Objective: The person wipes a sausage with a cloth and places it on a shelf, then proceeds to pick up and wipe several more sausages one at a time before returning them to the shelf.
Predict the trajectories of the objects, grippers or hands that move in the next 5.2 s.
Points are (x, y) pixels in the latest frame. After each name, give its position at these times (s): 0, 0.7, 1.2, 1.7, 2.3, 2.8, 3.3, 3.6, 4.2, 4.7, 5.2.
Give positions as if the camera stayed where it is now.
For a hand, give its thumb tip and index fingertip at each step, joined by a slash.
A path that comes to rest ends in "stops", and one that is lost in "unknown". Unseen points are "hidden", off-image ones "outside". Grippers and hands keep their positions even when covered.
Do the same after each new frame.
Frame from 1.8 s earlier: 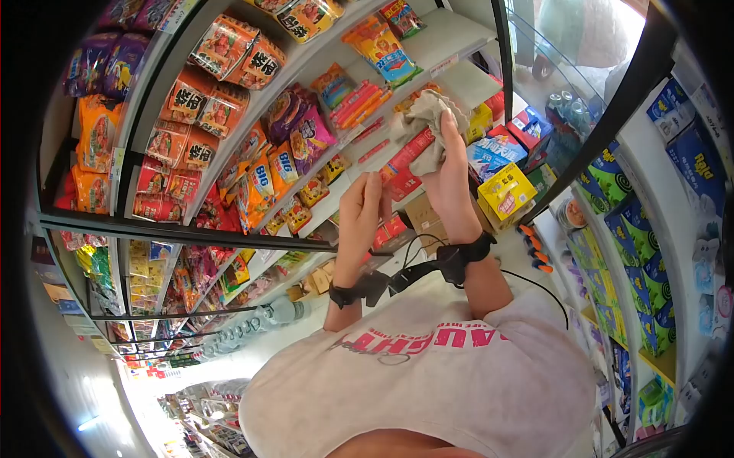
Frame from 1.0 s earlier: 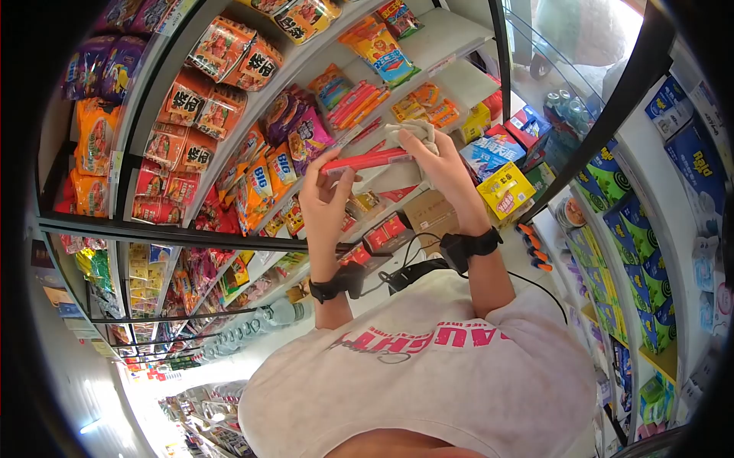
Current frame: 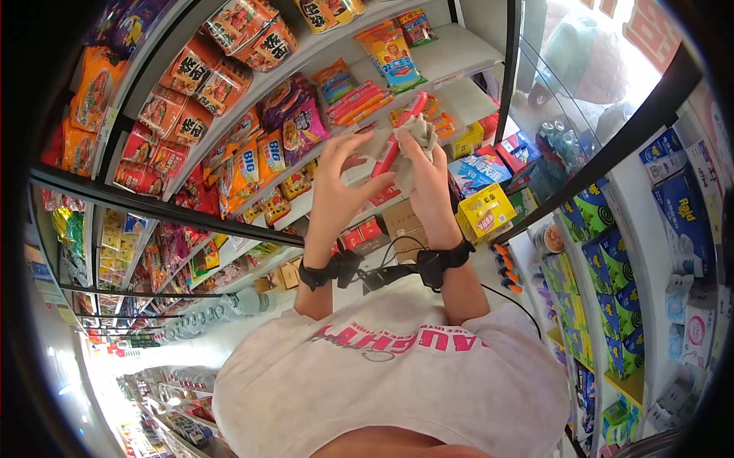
grey-white cloth: (413, 140) (434, 134) (457, 132) (404, 127) (338, 143) (304, 148) (347, 91) (358, 72) (372, 68) (413, 101) (410, 159)
red wrapped sausage: (398, 135) (409, 133) (403, 143) (406, 118) (319, 143) (289, 124) (331, 120) (336, 100) (347, 91) stops
left hand: (389, 169)/(376, 138) (374, 161)/(374, 147) (374, 165)/(375, 146) (394, 166)/(390, 158) (311, 142)/(322, 143) (282, 122)/(294, 122) (320, 130)/(321, 114) (331, 108)/(332, 96) (337, 94)/(335, 90) (332, 93)/(334, 94) (368, 153)/(366, 150)
right hand: (405, 133)/(401, 129) (438, 124)/(433, 118) (458, 123)/(456, 115) (402, 131)/(399, 126) (327, 136)/(330, 151) (297, 148)/(307, 149) (339, 95)/(345, 95) (350, 73)/(359, 72) (366, 67)/(375, 69) (407, 100)/(410, 105) (404, 157)/(407, 160)

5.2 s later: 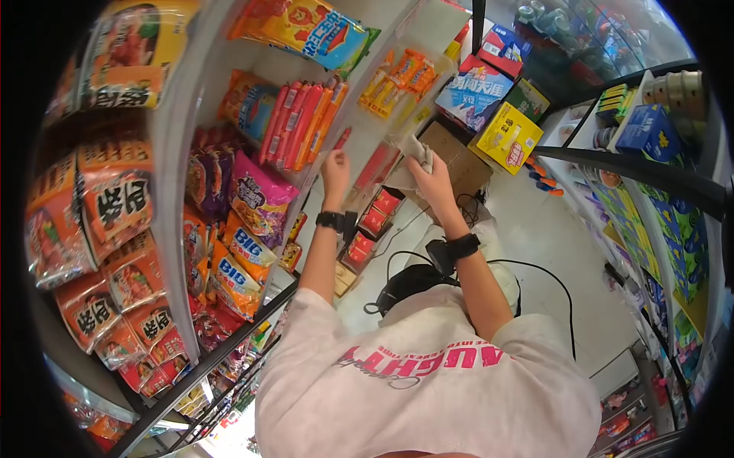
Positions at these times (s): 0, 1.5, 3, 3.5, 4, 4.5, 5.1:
grey-white cloth: (416, 153) (372, 176) (269, 267) (415, 337) (520, 346) (433, 390) (352, 379)
red wrapped sausage: (342, 141) (381, 200) (335, 172) (361, 238) (420, 257) (386, 268) (340, 287)
left hand: (347, 154)/(342, 151) (350, 224)/(342, 213) (295, 301)/(303, 297) (311, 351)/(317, 338) (414, 387)/(410, 388) (372, 373)/(375, 375) (319, 384)/(312, 366)
right hand: (409, 158)/(411, 155) (366, 183)/(372, 175) (265, 273)/(267, 263) (411, 352)/(405, 334) (514, 355)/(495, 350) (430, 403)/(432, 385) (350, 388)/(350, 376)

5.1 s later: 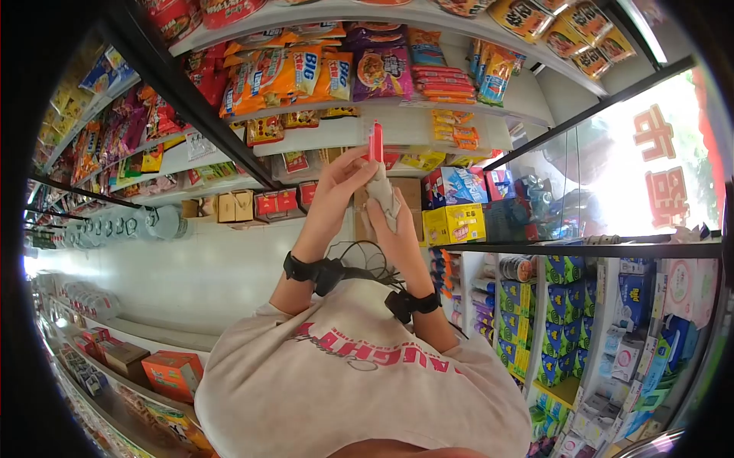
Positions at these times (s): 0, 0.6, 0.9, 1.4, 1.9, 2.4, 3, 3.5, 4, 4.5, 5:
grey-white cloth: (383, 195) (336, 191) (347, 197) (418, 179) (520, 170) (521, 141) (490, 72) (462, 60) (481, 69) (435, 149) (428, 159)
red wrapped sausage: (377, 158) (324, 150) (344, 150) (425, 135) (494, 174) (488, 140) (445, 57) (436, 64) stops
left hand: (371, 164)/(377, 149) (306, 148)/(322, 147) (328, 148)/(345, 143) (421, 131)/(432, 135) (491, 182)/(485, 171) (484, 146)/(486, 135) (438, 61)/(435, 55) (433, 64)/(430, 60) (443, 57)/(443, 50) (414, 146)/(411, 150) (390, 118)/(386, 118)
right hand: (370, 201)/(373, 196) (320, 204)/(327, 198) (331, 212)/(337, 199) (409, 191)/(403, 179) (516, 167)/(507, 171) (516, 138)/(510, 137) (482, 66)/(482, 70) (456, 58)/(465, 57) (473, 66)/(479, 67) (430, 149)/(427, 150) (427, 159)/(424, 163)

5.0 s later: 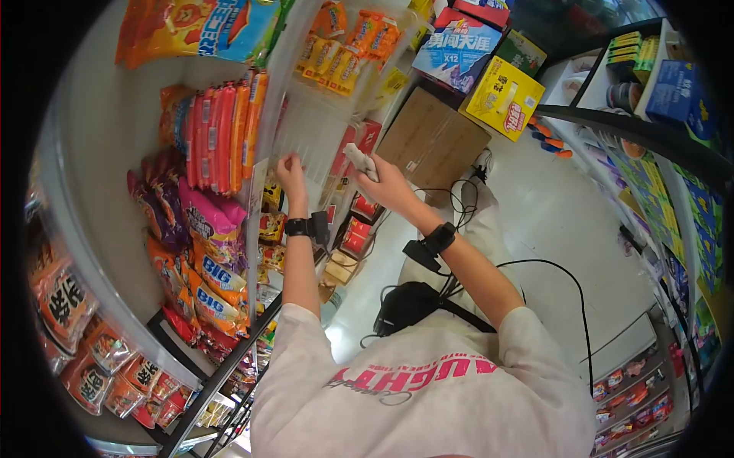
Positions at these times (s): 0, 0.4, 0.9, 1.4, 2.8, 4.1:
grey-white cloth: (361, 163) (373, 175) (371, 198) (369, 180) (311, 145) (195, 392)
red wrapped sausage: hidden (281, 115) (286, 112) (301, 134) (314, 170) (147, 341)
red wrapped sausage: hidden (273, 111) (279, 109) (294, 133) hidden (317, 168)
red wrapped sausage: hidden hidden (272, 109) hidden hidden (290, 183)
left hand: (294, 154)/(294, 153) (287, 134)/(259, 124) (290, 127)/(274, 123) (308, 151)/(294, 148) (316, 175)/(308, 166) (247, 375)/(246, 357)
right hand: (357, 175)/(365, 169) (368, 185)/(374, 180) (366, 207)/(369, 198) (363, 191)/(370, 188) (315, 155)/(313, 139) (169, 394)/(177, 371)

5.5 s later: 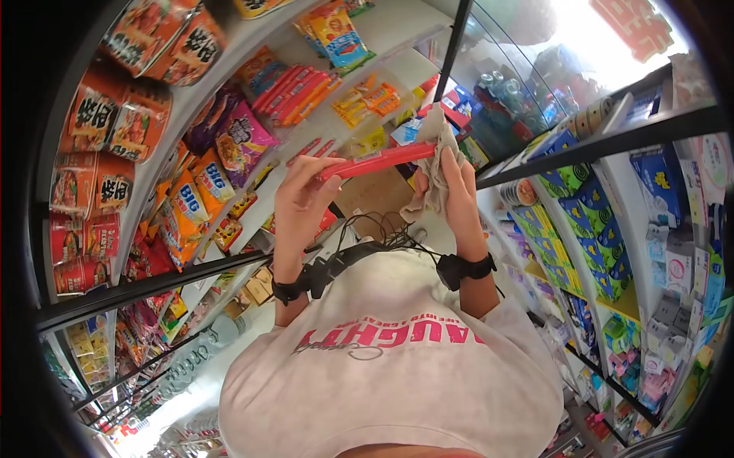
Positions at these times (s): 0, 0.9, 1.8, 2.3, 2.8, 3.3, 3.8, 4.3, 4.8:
grey-white cloth: (434, 163) (420, 159) (306, 121) (328, 81) (328, 41) (329, 66) (329, 136) (331, 169) (358, 132)
red wrapped sausage: (378, 161) (370, 162) (303, 156) (301, 120) (277, 81) (287, 81) (275, 86) stops
red wrapped sausage: (322, 150) (322, 150) (322, 150) (322, 150) (322, 150) (322, 150) (322, 150) (317, 169) (307, 163)
left hand: (339, 180)/(341, 160) (328, 183)/(330, 161) (279, 176)/(278, 157) (270, 130)/(266, 117) (267, 96)/(261, 94) (270, 97)/(263, 91) (319, 161)/(319, 162) (321, 173)/(314, 175) (296, 167)/(294, 166)
right hand: (448, 150)/(421, 160) (436, 147)/(407, 159) (296, 124)/(298, 113) (324, 90)/(334, 90) (316, 51)/(326, 52) (326, 77)/(333, 68) (327, 145)/(333, 143) (321, 155)/(325, 149) (349, 132)/(353, 133)

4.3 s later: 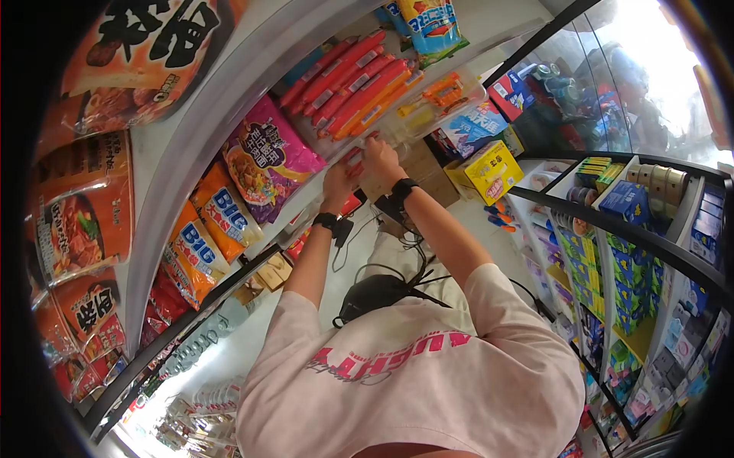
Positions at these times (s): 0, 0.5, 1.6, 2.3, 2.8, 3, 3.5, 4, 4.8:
grey-white cloth: (376, 172) (440, 154) (488, 250) (501, 248) (417, 209) (433, 234) (482, 248) (507, 234) (459, 100)
red wrapped sausage: (357, 168) (363, 187) (365, 283) (369, 289) (374, 239) (411, 262) (377, 268) (405, 262) (395, 170)
left hand: (363, 175)/(352, 175) (348, 192)/(344, 188) (358, 298)/(350, 262) (341, 306)/(329, 281) (400, 302)/(375, 286) (342, 310)/(320, 259) (286, 261)/(274, 219) (318, 263)/(307, 232) (380, 198)/(371, 174)
right hand: (364, 153)/(368, 145) (432, 156)/(429, 150) (517, 227)/(480, 211) (542, 223)/(495, 207) (401, 253)/(386, 207) (417, 253)/(405, 244) (478, 259)/(442, 237) (510, 236)/(476, 217) (446, 121)/(457, 103)

